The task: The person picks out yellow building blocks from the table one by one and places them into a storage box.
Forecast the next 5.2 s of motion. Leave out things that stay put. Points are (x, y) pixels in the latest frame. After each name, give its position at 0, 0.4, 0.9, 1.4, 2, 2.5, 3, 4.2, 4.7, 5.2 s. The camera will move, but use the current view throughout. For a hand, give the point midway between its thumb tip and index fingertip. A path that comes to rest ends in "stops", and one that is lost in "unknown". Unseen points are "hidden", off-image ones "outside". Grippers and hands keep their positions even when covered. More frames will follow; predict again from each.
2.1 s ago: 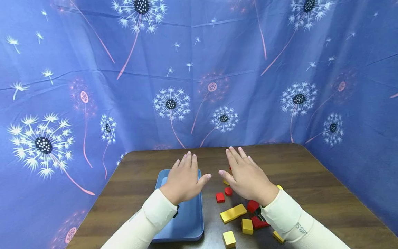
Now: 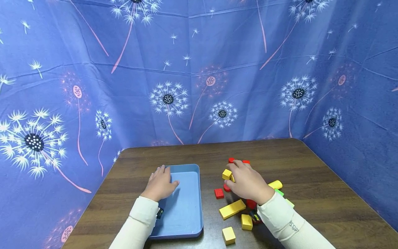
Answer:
yellow cylinder block: (233, 178) (233, 178) (233, 178) (233, 178) (233, 180) (234, 182) (221, 179) (195, 191) (190, 197) (187, 205)
right hand: (230, 176) (232, 177) (236, 178) (237, 181) (239, 182) (240, 182) (223, 182) (197, 194) (191, 200) (189, 208)

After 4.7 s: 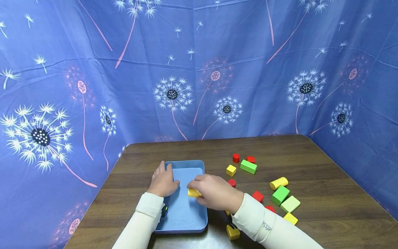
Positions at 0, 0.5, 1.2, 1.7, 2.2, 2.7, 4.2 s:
yellow cylinder block: (195, 193) (192, 201) (191, 204) (190, 207) (190, 207) (193, 205) (193, 205)
left hand: (176, 173) (176, 173) (176, 174) (176, 174) (176, 174) (176, 174) (165, 177)
right hand: (195, 196) (193, 204) (193, 207) (193, 208) (193, 208) (195, 204) (222, 173)

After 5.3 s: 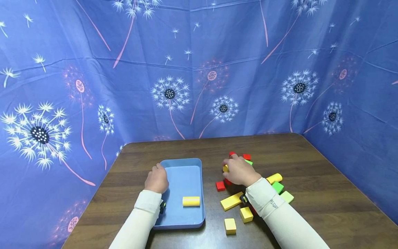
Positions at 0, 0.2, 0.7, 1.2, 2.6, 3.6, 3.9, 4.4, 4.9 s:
small yellow cube block: (226, 168) (225, 169) (226, 170) (226, 171) (219, 170) (210, 176) (207, 180) (201, 184) (198, 187)
right hand: (227, 172) (227, 172) (226, 173) (228, 175) (221, 172) (213, 178) (208, 182) (202, 187) (199, 189)

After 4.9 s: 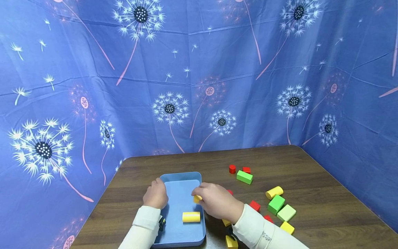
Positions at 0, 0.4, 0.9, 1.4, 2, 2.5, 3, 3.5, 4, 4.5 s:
small yellow cube block: (198, 199) (195, 202) (195, 204) (196, 207) stops
right hand: (199, 201) (196, 205) (196, 208) (196, 211) (197, 213) stops

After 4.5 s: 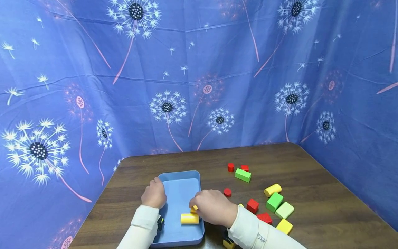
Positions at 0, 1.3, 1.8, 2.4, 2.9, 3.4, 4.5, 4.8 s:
right hand: (196, 213) (204, 218) (206, 222) (207, 232) (209, 234) (214, 226) (236, 215) (235, 218)

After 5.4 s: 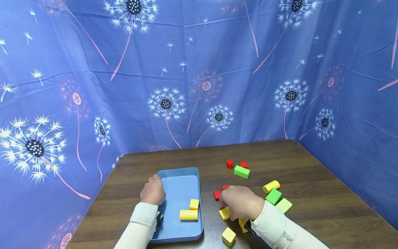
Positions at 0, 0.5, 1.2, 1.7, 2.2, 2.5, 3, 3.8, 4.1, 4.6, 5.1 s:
long flat yellow block: (226, 213) (225, 212) (224, 207) (220, 201) (215, 197) (211, 195) (207, 198) (199, 205) (198, 208) (196, 215) (192, 219)
right hand: (234, 215) (235, 215) (234, 211) (226, 206) (221, 201) (219, 199) (214, 198) (208, 212) (208, 216) (202, 218) (202, 219)

